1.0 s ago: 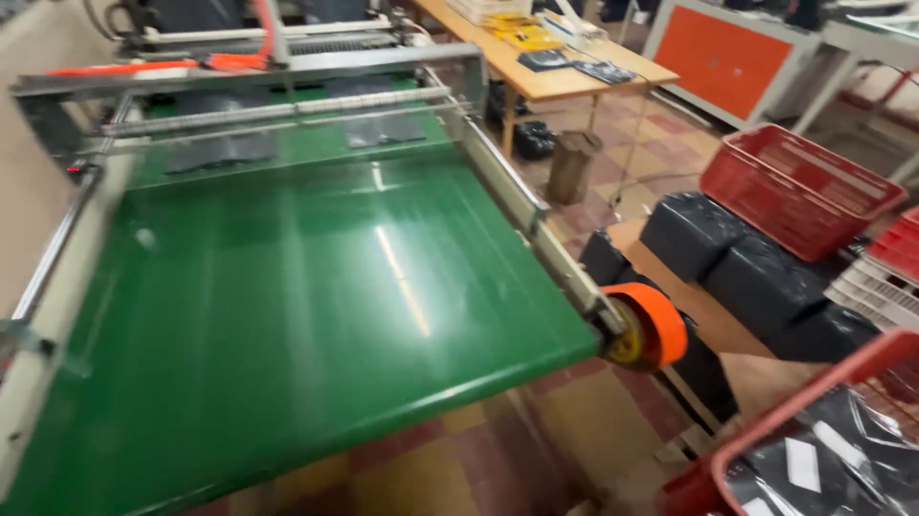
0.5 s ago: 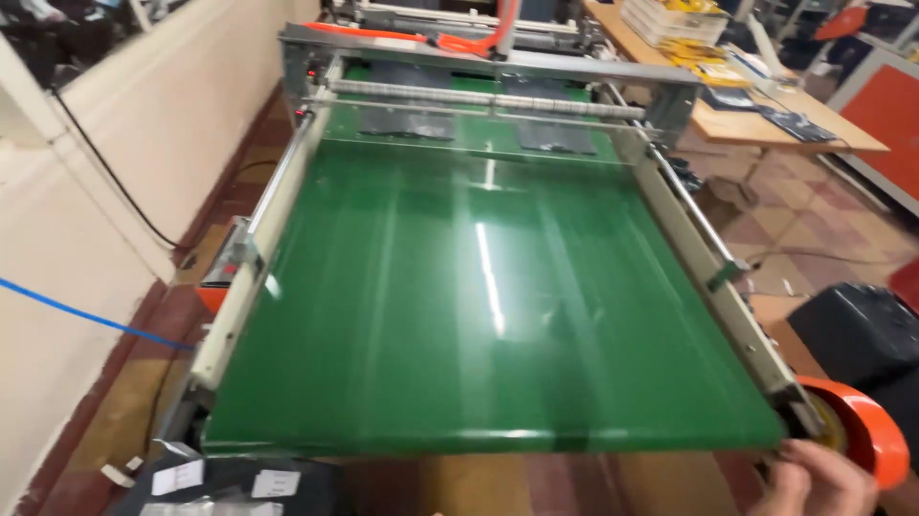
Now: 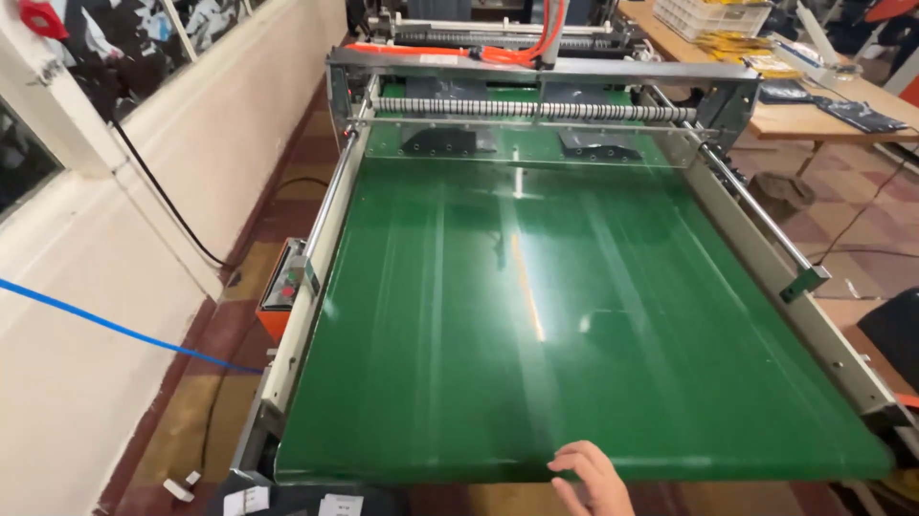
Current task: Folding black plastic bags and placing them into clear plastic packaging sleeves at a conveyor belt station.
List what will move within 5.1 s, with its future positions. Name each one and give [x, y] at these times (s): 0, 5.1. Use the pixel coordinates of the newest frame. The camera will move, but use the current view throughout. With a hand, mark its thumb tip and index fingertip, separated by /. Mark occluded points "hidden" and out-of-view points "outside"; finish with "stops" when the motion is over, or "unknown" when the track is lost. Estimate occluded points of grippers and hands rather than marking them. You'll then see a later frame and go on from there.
right hand: [555, 479]/[554, 469] [676, 432]/[675, 441]

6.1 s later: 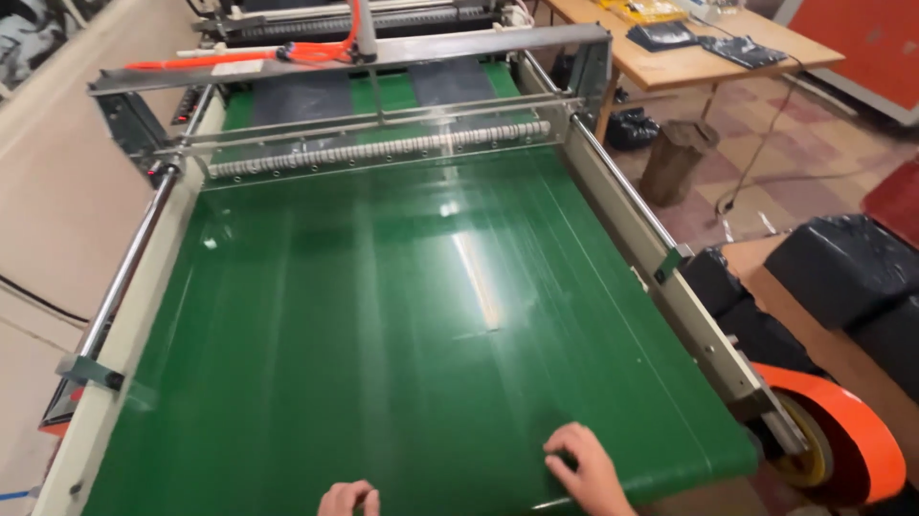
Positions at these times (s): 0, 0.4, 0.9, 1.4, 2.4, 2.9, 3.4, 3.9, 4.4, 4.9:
narrow stack of black plastic bags: [454, 92] [454, 92] [454, 92] [454, 92] [569, 312] [547, 312] [547, 332] [525, 341] [517, 314] [512, 299]
left hand: [374, 494]/[372, 495] [453, 487]/[452, 488] unknown
right hand: [549, 459]/[549, 451] [568, 408]/[567, 397] [590, 400]/[592, 383] [614, 337]/[635, 321] [622, 391]/[642, 392] [619, 348]/[639, 312] [644, 468]/[622, 454] [563, 308]/[561, 309] [557, 294]/[568, 286] [533, 310]/[539, 286]

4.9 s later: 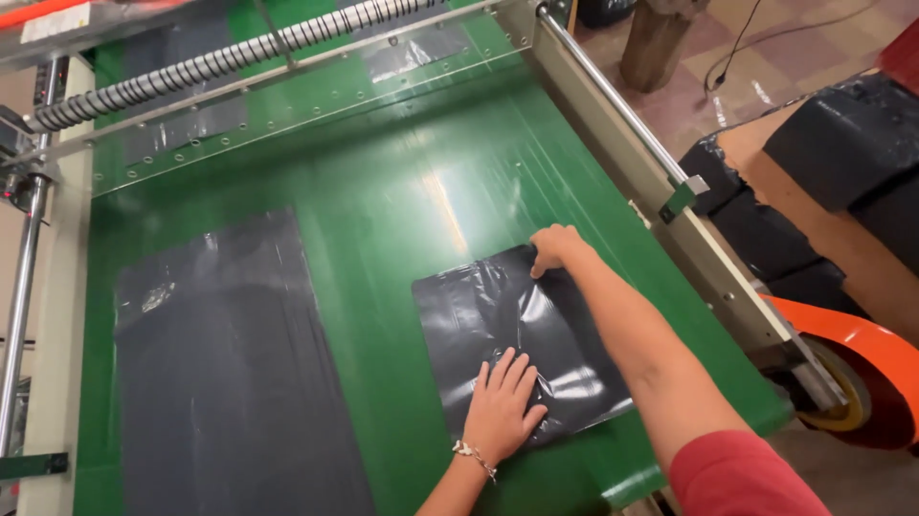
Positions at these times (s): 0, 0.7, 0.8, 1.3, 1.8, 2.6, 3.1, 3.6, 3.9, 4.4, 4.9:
narrow stack of black plastic bags: [517, 344] [521, 359] [521, 362] [515, 359] [538, 404] [536, 396] [546, 431] [569, 409] [547, 418] [527, 426] [527, 426]
wide stack of black plastic bags: [233, 373] [233, 373] [233, 373] [233, 373] [233, 373] [233, 373] [233, 373] [233, 373] [233, 373] [242, 402] [267, 388]
left hand: [545, 408]/[534, 370] [423, 372]/[428, 370] [435, 383]/[431, 373] [461, 404]/[456, 372] [441, 389]/[451, 381] [525, 419]/[492, 372] outside/[541, 512] [520, 408]/[509, 419] [430, 446]/[406, 426] [343, 478]/[285, 449] [335, 459]/[333, 463]
right hand: [532, 278]/[534, 244] [617, 405]/[602, 404] [615, 422]/[603, 410] [554, 290]/[580, 274] [625, 374]/[608, 381] [526, 392]/[535, 342] [544, 512]/[532, 497] [604, 431]/[593, 420] [596, 444]/[610, 427] [350, 419]/[353, 397] [282, 390]/[313, 369]

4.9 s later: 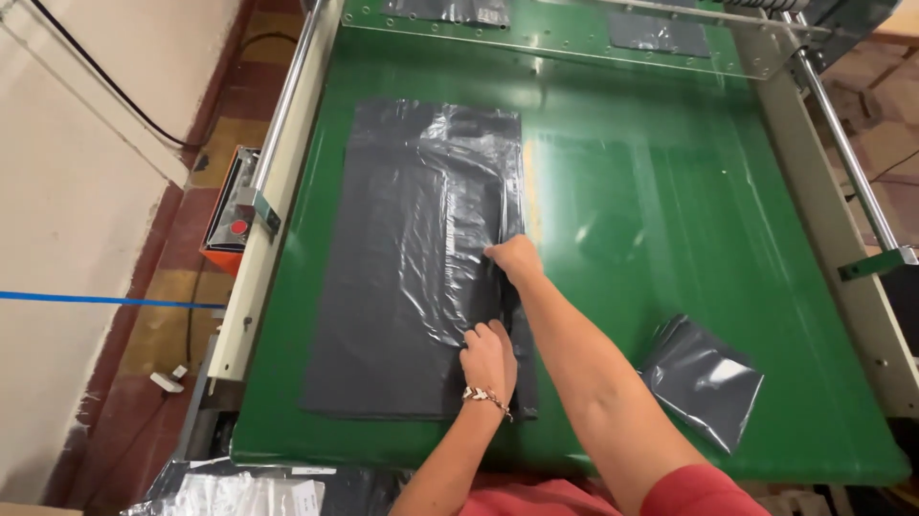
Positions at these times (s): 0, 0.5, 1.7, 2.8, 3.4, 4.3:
wide stack of black plastic bags: [424, 258] [424, 260] [430, 263] [432, 241] [428, 267] [488, 343]
left hand: [491, 336]/[489, 339] [496, 334]/[501, 346] [465, 257]/[444, 238] [503, 317]/[489, 274] [495, 351]/[496, 327] [440, 471]/[440, 466]
right hand: [483, 257]/[504, 255] [492, 256]/[505, 258] [508, 255]/[525, 260] unknown

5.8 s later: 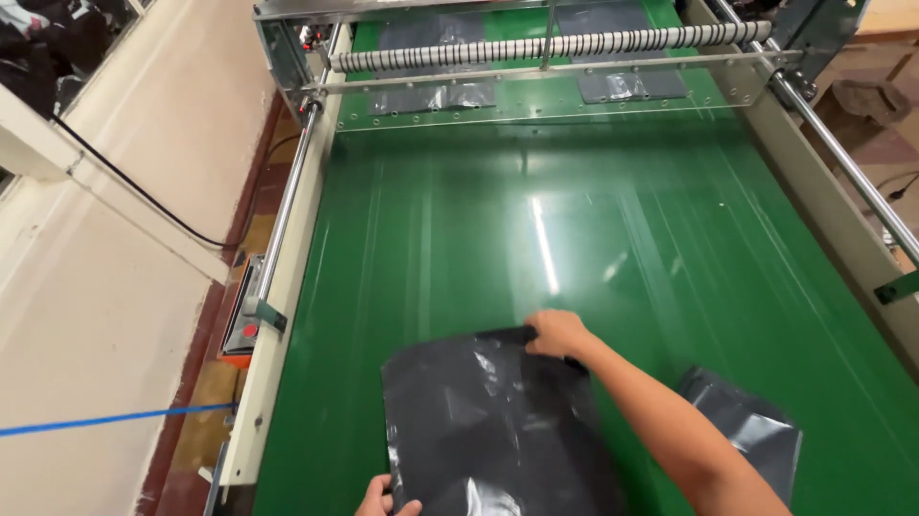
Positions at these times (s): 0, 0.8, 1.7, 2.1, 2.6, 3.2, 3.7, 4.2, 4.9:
narrow stack of black plastic bags: [747, 427] [747, 427] [747, 427] [747, 427] [747, 427] [747, 427] [730, 444] [716, 463] [621, 476]
wide stack of black plastic bags: [495, 430] [484, 411] [493, 421] [485, 416] [501, 417] [538, 438] [537, 446] [538, 442] [525, 434]
left hand: [419, 504]/[400, 480] [391, 387]/[432, 384] [527, 409]/[521, 373] [485, 413]/[453, 367] [446, 487]/[441, 494] [495, 426]/[480, 433] [499, 418]/[481, 428] [498, 414]/[484, 422] [500, 409]/[483, 421]
right hand: [529, 347]/[532, 331] [568, 422]/[559, 419] [483, 434]/[491, 372] [527, 411]/[545, 361] [471, 494]/[462, 449] [560, 460]/[556, 456] [743, 436]/[763, 391] [738, 458]/[746, 451] [637, 470]/[626, 452]

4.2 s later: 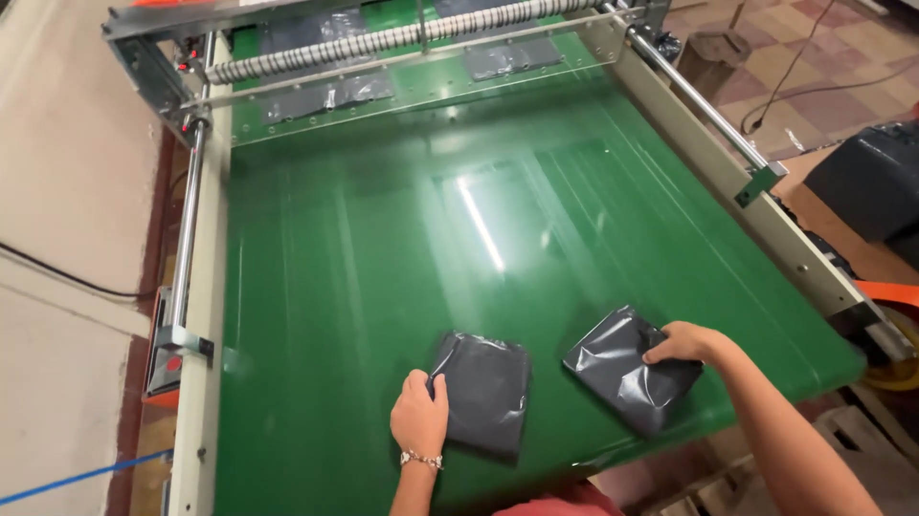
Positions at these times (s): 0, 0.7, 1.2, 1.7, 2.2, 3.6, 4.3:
narrow stack of black plastic bags: [632, 368] [545, 392] [486, 401] [465, 451] [465, 433] [496, 418] [549, 422]
wide stack of black plastic bags: [480, 393] [467, 389] [469, 411] [467, 459] [467, 438] [494, 425] [542, 426]
clear plastic sleeve: hidden hidden hidden outside outside outside [401, 361]
left hand: [438, 378]/[427, 389] [439, 372]/[427, 388] [464, 372]/[429, 374] [440, 427]/[412, 416] outside outside [468, 384]/[467, 393]
right hand: [648, 358]/[655, 352] [556, 384]/[547, 374] [490, 383]/[485, 370] [492, 433]/[471, 390] [476, 416]/[471, 396] [515, 401]/[512, 382] [570, 409]/[568, 391]

